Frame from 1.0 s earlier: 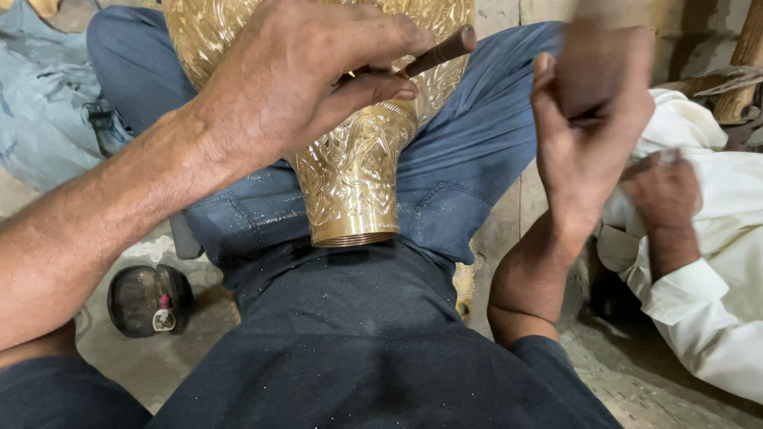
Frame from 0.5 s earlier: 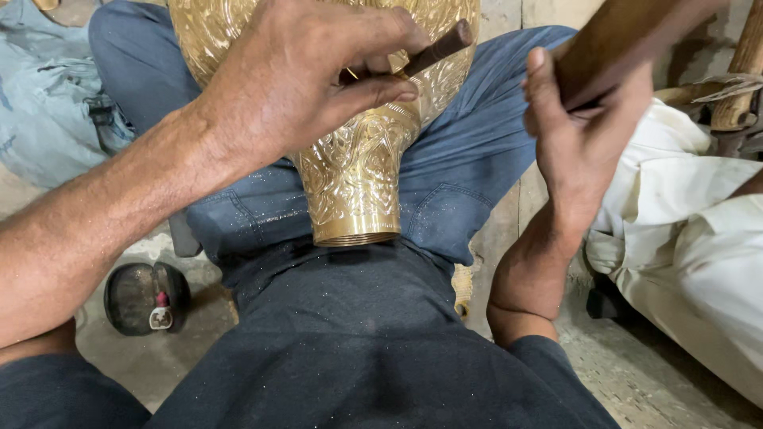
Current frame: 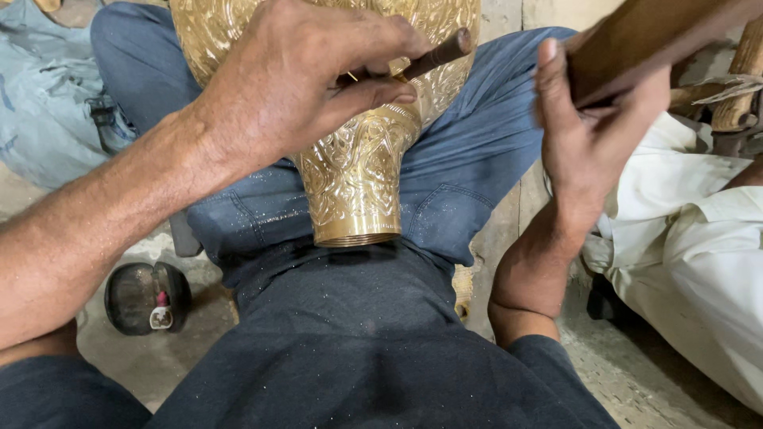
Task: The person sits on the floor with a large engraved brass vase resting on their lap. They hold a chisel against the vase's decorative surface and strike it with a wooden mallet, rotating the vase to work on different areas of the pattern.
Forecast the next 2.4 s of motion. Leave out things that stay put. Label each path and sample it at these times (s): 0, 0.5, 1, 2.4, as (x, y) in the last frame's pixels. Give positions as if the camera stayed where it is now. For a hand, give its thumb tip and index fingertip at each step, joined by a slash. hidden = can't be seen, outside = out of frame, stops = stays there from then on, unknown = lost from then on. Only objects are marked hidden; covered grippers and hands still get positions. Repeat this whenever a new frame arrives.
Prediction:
dark metal chisel: (415, 68) (412, 69) (405, 66) (393, 65)
wooden mallet: (644, 43) (652, 42) (601, 37) (604, 27)
left hand: (399, 107)/(412, 56) (399, 103)/(409, 51) (398, 97)/(401, 57) (381, 97)/(387, 51)
right hand: (543, 67)/(614, 6) (553, 65)/(587, 38) (530, 72)/(569, 46) (541, 75)/(580, 23)

